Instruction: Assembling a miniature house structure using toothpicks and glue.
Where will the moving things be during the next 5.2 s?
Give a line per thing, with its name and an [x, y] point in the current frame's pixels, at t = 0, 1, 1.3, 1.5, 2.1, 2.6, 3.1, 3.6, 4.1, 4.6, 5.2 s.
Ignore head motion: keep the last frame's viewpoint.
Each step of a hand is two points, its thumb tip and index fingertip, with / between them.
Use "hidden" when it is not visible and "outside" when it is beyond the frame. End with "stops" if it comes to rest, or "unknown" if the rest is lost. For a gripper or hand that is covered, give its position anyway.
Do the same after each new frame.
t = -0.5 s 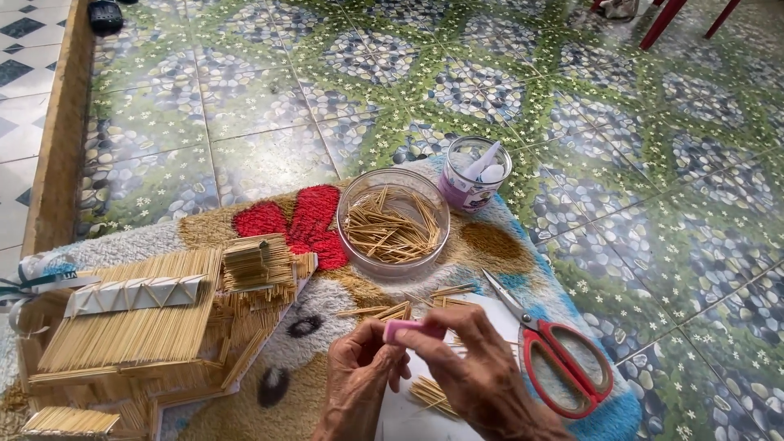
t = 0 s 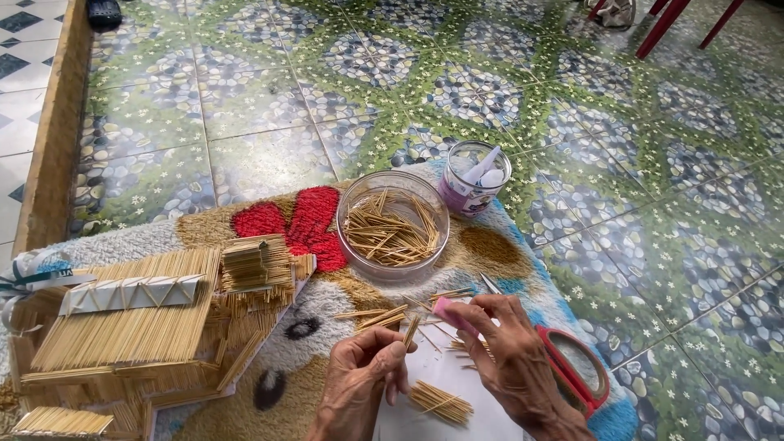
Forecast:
small bundle of toothpicks: [410, 332] [423, 339] [423, 340] [422, 343] [419, 346] [429, 338] [426, 345] [426, 348] [429, 342] [421, 343] [422, 344]
left hand: [402, 351]/[405, 349] [420, 357]/[418, 349] [414, 354]/[414, 346] [412, 356]/[413, 352] [412, 358]/[411, 351] [415, 353]/[416, 351] [414, 357]/[416, 349] [416, 362]/[420, 352] [415, 355]/[417, 351] stops
right hand: [456, 334]/[446, 305] [436, 336]/[430, 322] [435, 345]/[433, 332] [436, 346]/[435, 335] [429, 343]/[430, 340] [463, 316]/[472, 320] [435, 337]/[444, 334] [436, 344]/[439, 339] [437, 343]/[442, 339] [433, 342]/[437, 333] [433, 333]/[439, 332]

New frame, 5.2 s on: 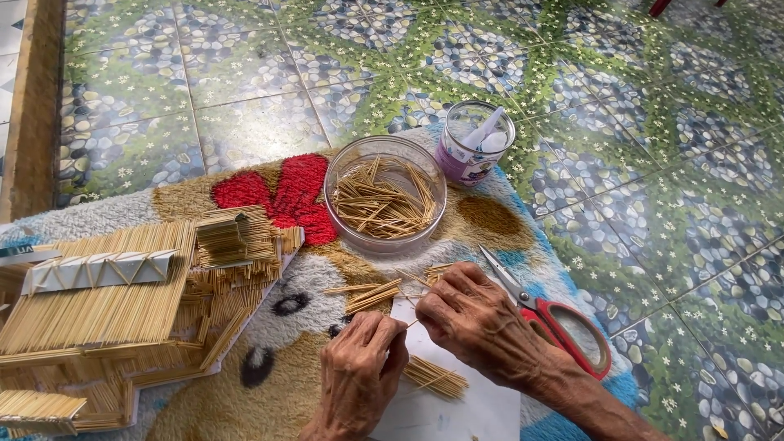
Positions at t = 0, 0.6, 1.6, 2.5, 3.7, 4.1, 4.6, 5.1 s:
pink sanding block: [450, 307] [450, 307] [450, 307] [450, 307] [450, 307] [450, 307] [450, 307] [391, 314]
small bundle of toothpicks: [412, 323] [413, 327] [407, 324] [409, 322] [411, 322] [405, 324] [394, 302] hidden
single toothpick: hidden hidden hidden hidden [484, 227] [488, 140] hidden hidden
left hand: [402, 336]/[401, 337] [401, 341]/[400, 342] [397, 338]/[400, 337] [402, 334]/[398, 328] [395, 337]/[395, 331] [386, 331]/[389, 333] [396, 327]/[392, 312] [395, 329]/[393, 318]
right hand: [422, 312]/[428, 312] [426, 319]/[431, 316] [420, 321]/[421, 315] [427, 321]/[426, 313] [503, 232]/[508, 228] [503, 134]/[509, 133] [459, 295]/[463, 286] [405, 327]/[391, 307]

